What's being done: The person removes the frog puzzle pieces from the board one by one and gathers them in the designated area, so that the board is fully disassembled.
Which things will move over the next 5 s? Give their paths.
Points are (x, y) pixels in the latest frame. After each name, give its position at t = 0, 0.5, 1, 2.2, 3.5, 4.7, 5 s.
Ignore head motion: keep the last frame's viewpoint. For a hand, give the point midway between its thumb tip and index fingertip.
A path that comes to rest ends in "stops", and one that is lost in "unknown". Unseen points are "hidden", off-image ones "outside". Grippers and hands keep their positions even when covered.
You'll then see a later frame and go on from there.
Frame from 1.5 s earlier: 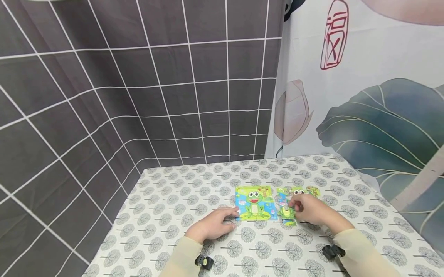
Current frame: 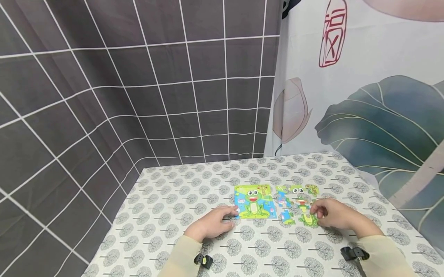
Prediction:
right hand: (320, 221) (315, 216) (292, 209) (267, 214) (267, 210) (269, 207) (270, 204)

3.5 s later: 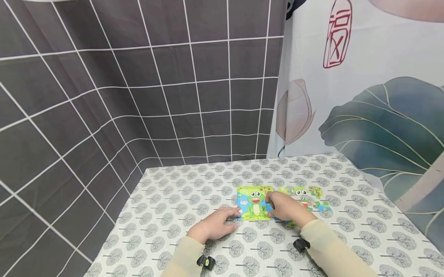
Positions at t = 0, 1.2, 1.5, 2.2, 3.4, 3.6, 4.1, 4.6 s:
blue and green corner puzzle piece: (271, 215) (273, 215) (274, 215) (275, 211) (296, 208) (302, 208) (319, 214) (330, 221)
right hand: (270, 212) (272, 209) (273, 206) (276, 204) (301, 201) (306, 201) (320, 209) (336, 216)

